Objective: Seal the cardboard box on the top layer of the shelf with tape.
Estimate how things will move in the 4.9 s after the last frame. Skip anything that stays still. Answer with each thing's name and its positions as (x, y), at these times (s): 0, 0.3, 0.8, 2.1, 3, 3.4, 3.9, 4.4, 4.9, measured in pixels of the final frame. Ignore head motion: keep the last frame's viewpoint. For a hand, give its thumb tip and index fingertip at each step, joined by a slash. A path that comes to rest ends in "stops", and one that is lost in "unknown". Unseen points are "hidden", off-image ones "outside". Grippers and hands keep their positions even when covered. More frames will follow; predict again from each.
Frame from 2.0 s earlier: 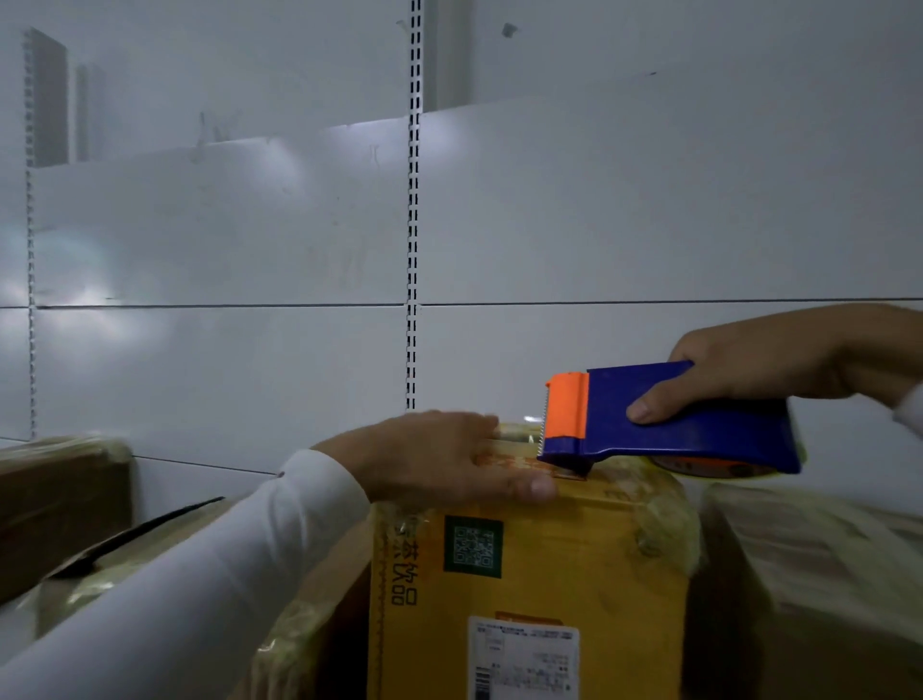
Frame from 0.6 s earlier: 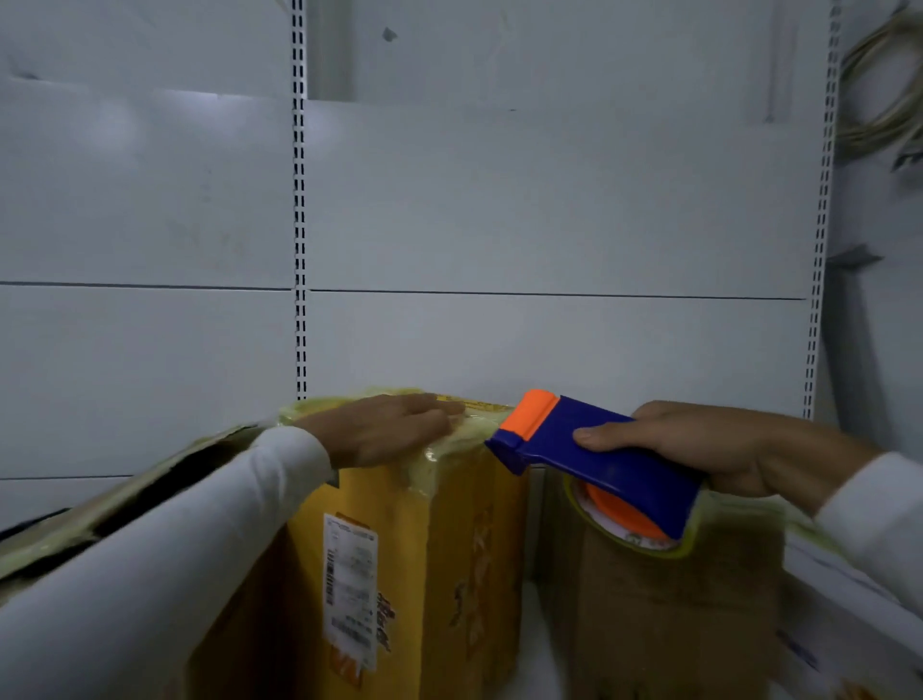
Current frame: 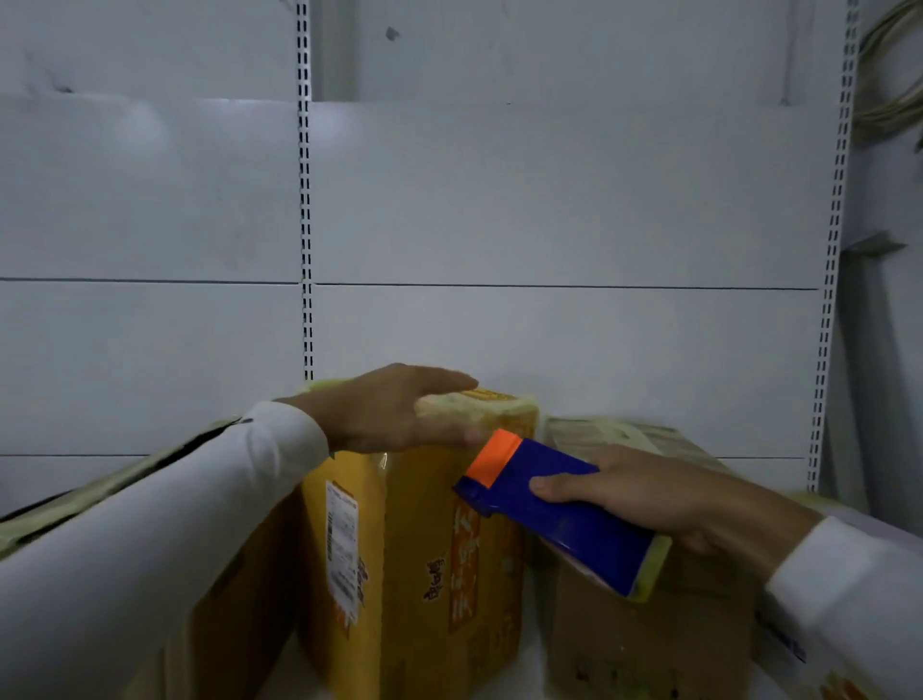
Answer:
blue and orange tape dispenser: (562, 511) (557, 499) (544, 474) (543, 462) (586, 434) (553, 462) (507, 488) (403, 488) (488, 416)
left hand: (481, 433)/(479, 383) (423, 432)/(452, 382) (426, 425)/(456, 390) (446, 423)/(468, 396) (485, 418)/(448, 391) (443, 417)/(436, 387) (400, 439)/(420, 408) (317, 441)/(341, 450) (280, 419)/(291, 431)
right hand: (526, 475)/(544, 510) (520, 469)/(544, 500) (505, 468)/(557, 454) (512, 453)/(541, 432) (564, 427)/(616, 425) (534, 461)/(576, 457) (502, 510)/(515, 484) (397, 509)/(418, 485) (464, 414)/(507, 424)

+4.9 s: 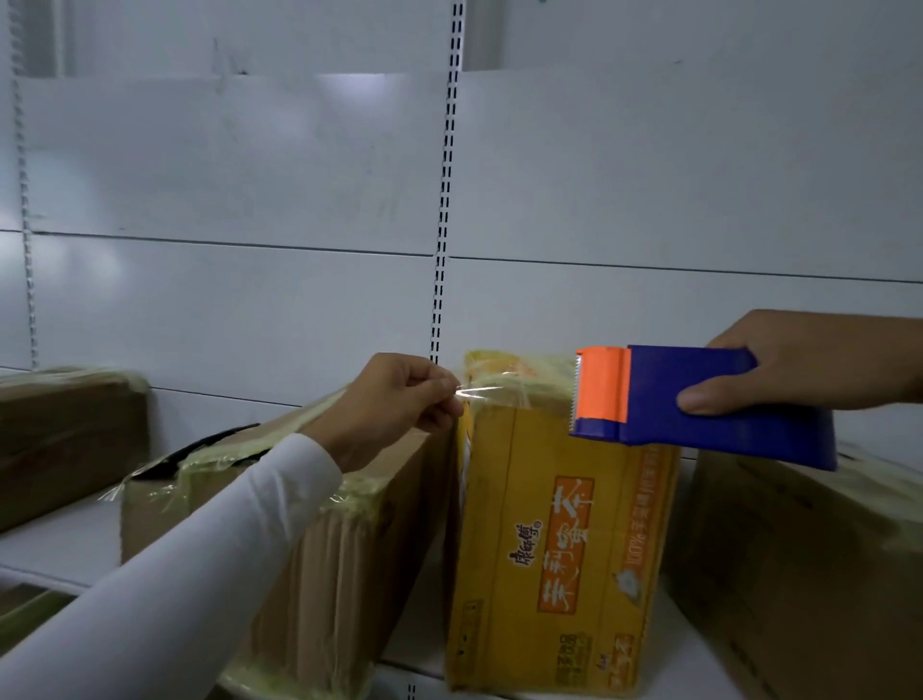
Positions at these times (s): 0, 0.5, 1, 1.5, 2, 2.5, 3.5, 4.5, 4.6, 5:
blue and orange tape dispenser: (699, 404) (679, 401) (684, 399) (672, 402) (669, 382) (786, 398) (809, 417) (786, 408) (798, 397) (832, 404)
yellow printed drink carton: (560, 527) (560, 527) (560, 527) (564, 518) (567, 509) (565, 504) (540, 499) (554, 496) (565, 503) (619, 532)
left hand: (449, 384)/(457, 397) (464, 392)/(446, 401) (438, 366)/(433, 362) (498, 383)/(510, 365) (570, 392)/(552, 376) (564, 398)/(550, 377) (634, 388)/(629, 355) (665, 404)/(625, 421) (652, 405)/(621, 418) (569, 389)/(584, 381)
right hand: (690, 398)/(706, 415) (656, 395)/(694, 414) (663, 391)/(696, 411) (654, 396)/(676, 411) (643, 373)/(667, 387) (765, 391)/(792, 415) (793, 408)/(816, 434) (752, 403)/(820, 405) (770, 387)/(833, 396) (807, 398)/(864, 408)

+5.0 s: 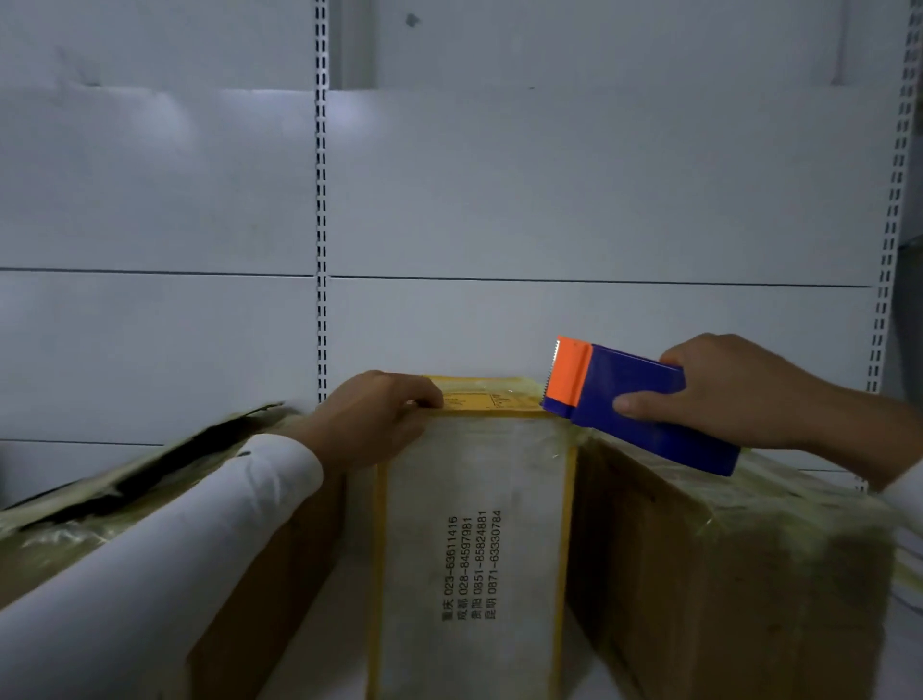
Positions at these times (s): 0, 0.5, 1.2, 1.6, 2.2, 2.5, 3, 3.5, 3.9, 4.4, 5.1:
blue and orange tape dispenser: (639, 404) (675, 430) (611, 468) (541, 472) (478, 477) (467, 478) (564, 412) (542, 413) (539, 412) (540, 414) (594, 410)
yellow printed drink carton: (473, 548) (443, 546) (454, 561) (441, 558) (431, 552) (431, 552) (431, 552) (431, 552) (431, 552) (439, 541) (436, 528)
left hand: (416, 408)/(438, 398) (485, 421)/(488, 405) (414, 421)/(421, 405) (370, 420)/(385, 386) (381, 430)/(408, 408) (371, 436)/(381, 451) (311, 405)/(317, 419) (334, 406)/(307, 406) (378, 404)/(376, 382) (365, 412)/(364, 381) (402, 402)/(421, 389)
right hand: (616, 400)/(667, 406) (654, 432)/(699, 434) (593, 471)/(623, 467) (530, 478)/(552, 469) (475, 490)/(483, 472) (461, 492)/(469, 476) (539, 409)/(572, 423) (522, 412)/(563, 424) (516, 413)/(559, 426) (512, 406)/(562, 423) (577, 410)/(609, 421)

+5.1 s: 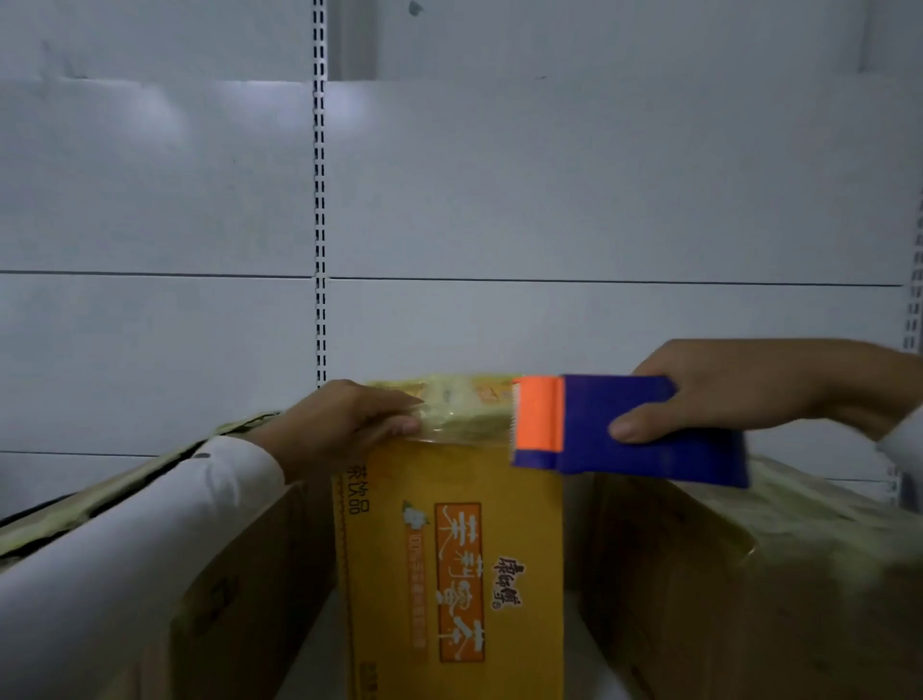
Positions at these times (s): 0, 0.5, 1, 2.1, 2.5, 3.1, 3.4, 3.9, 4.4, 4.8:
blue and orange tape dispenser: (627, 429) (696, 439) (655, 449) (677, 406) (670, 440) (724, 419) (676, 401) (264, 479) (255, 451) (206, 464)
yellow printed drink carton: (450, 560) (465, 550) (420, 549) (425, 556) (425, 556) (482, 552) (502, 538) stops
brown cardboard box with barcode: (180, 570) (180, 570) (180, 570) (180, 570) (180, 570) (180, 570) (180, 570) (92, 652) (122, 630) (79, 635)
left hand: (411, 418)/(429, 401) (526, 437)/(527, 351) (493, 431)/(468, 412) (557, 441)/(520, 424) (563, 425)/(530, 408) (572, 440)/(530, 399) (516, 457)/(490, 394) (77, 589)/(122, 499) (80, 592)/(112, 541) (10, 619)/(45, 544)
right hand: (612, 430)/(642, 439) (683, 437)/(707, 458) (651, 446)/(671, 464) (642, 409)/(706, 403) (642, 433)/(704, 436) (700, 413)/(759, 422) (655, 396)/(724, 425) (237, 475)/(303, 490) (230, 445)/(285, 465) (178, 455)/(237, 483)

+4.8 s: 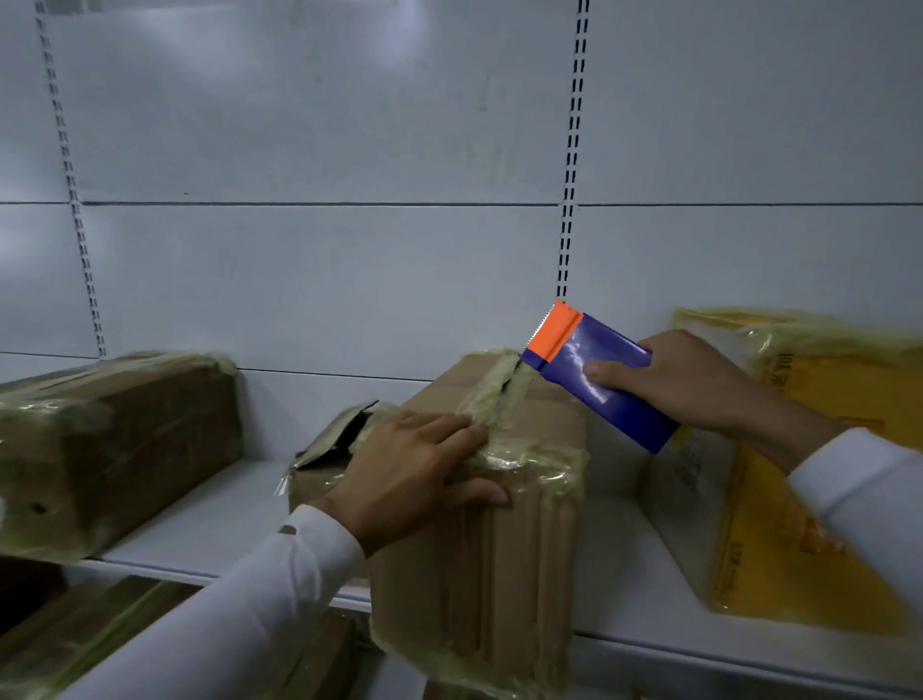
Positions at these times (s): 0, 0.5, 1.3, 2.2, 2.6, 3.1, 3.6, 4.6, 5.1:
blue and orange tape dispenser: (601, 375) (397, 394) (594, 410) (554, 375) (504, 371) (434, 367) (436, 355) (432, 342) (441, 363)
brown cardboard box with barcode: (480, 517) (295, 511) (448, 504) (459, 496) (440, 498) (454, 486) stops
left hand: (507, 493)/(479, 437) (269, 482)/(277, 431) (384, 450)/(411, 409) (324, 412)/(378, 395) (284, 413)/(335, 391) (346, 352)/(368, 335) (370, 337)/(398, 325) (295, 349)/(290, 369) (313, 373)/(303, 383)
right hand: (586, 365)/(625, 394) (383, 388)/(422, 418) (574, 398)/(614, 426) (537, 367)/(570, 390) (484, 366)/(520, 383) (413, 380)/(454, 373) (428, 362)/(450, 360) (395, 332)/(448, 358) (406, 354)/(455, 378)

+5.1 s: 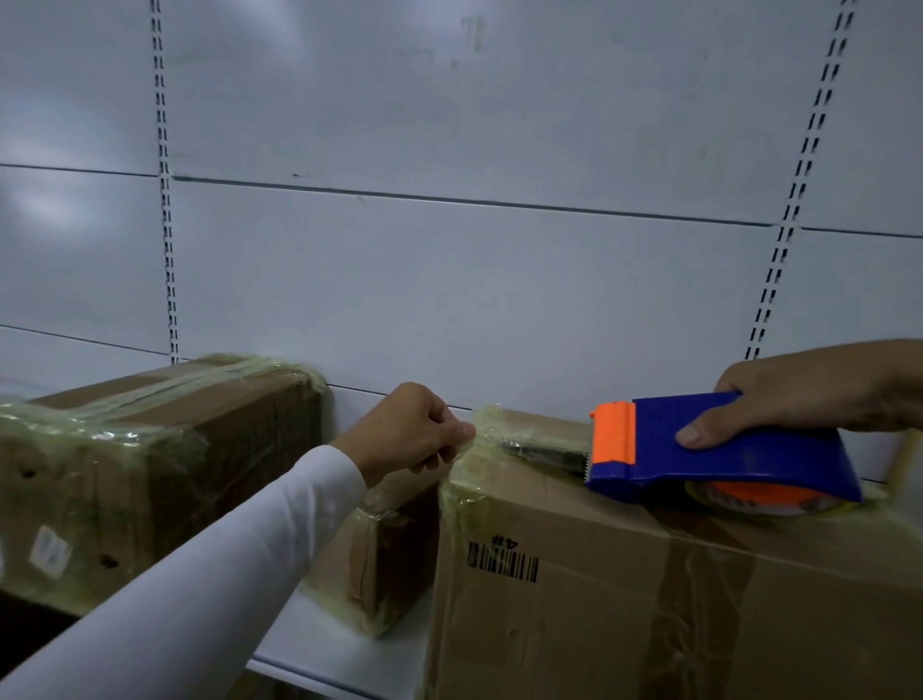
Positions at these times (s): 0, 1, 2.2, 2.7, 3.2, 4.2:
blue and orange tape dispenser: (721, 453) (718, 460) outside outside outside outside
brown cardboard box with barcode: (671, 585) (684, 608) (655, 631) (641, 640) (669, 653) (711, 650)
left hand: (474, 425)/(457, 435) (535, 439)/(549, 413) (678, 481)/(678, 447) (711, 532)/(689, 471) outside/(870, 610) outside
right hand: (690, 442)/(713, 468) (679, 446)/(710, 471) (877, 482)/outside outside outside outside

